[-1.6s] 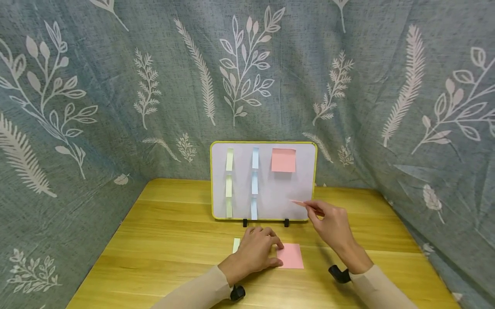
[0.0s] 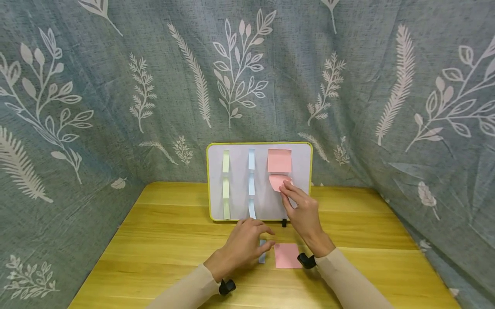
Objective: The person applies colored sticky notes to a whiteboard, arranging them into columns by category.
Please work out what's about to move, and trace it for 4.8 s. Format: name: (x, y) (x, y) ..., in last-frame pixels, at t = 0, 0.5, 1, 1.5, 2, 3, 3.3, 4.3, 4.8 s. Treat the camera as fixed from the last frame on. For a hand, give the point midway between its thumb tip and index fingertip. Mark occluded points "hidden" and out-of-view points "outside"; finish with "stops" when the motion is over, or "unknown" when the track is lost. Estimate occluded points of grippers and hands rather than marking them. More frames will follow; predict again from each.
left hand: (279, 235) (277, 227) (275, 218) (270, 179) (270, 159) stops
right hand: (286, 189) (284, 188) (283, 188) (282, 190) (281, 191) (279, 192) (277, 191) (275, 194) (287, 193)

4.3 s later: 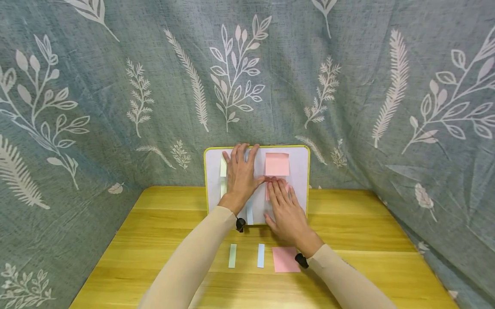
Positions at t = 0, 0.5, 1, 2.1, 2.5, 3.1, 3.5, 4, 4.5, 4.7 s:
left hand: (268, 162) (269, 162) (269, 163) (271, 187) (276, 211) (279, 241) (278, 252) (280, 259) stops
right hand: (273, 197) (284, 196) (291, 196) (298, 210) (295, 223) (286, 249) (285, 255) (286, 257) stops

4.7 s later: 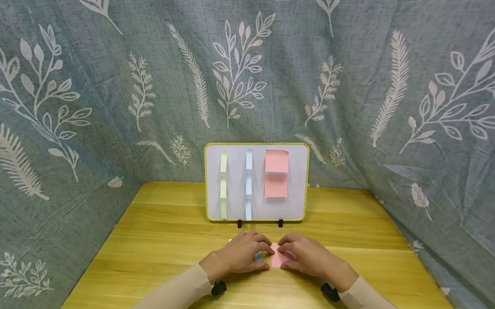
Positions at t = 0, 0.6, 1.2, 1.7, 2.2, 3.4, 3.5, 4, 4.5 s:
pink square sticky note: (280, 256) (280, 256) (278, 256) (279, 252) (278, 252) (279, 249) (281, 248) (284, 245) (287, 242)
right hand: (284, 254) (285, 255) (284, 259) (285, 255) (287, 250) (284, 245) (284, 242) (289, 234) (291, 230)

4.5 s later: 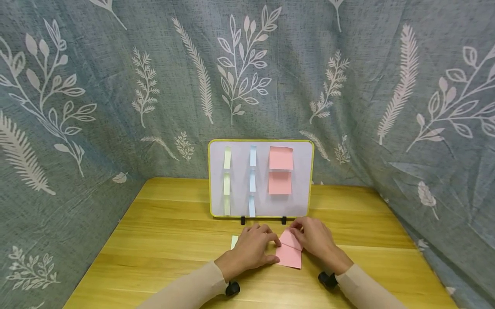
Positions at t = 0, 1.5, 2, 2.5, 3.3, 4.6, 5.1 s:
pink square sticky note: (290, 239) (291, 203) (284, 204) (280, 203) (279, 201) (278, 206) (277, 207)
left hand: (284, 250) (284, 249) (283, 248) (276, 229) (272, 215) (275, 215) (275, 218)
right hand: (295, 227) (303, 206) (291, 210) (287, 209) (286, 207) (282, 210) (281, 213)

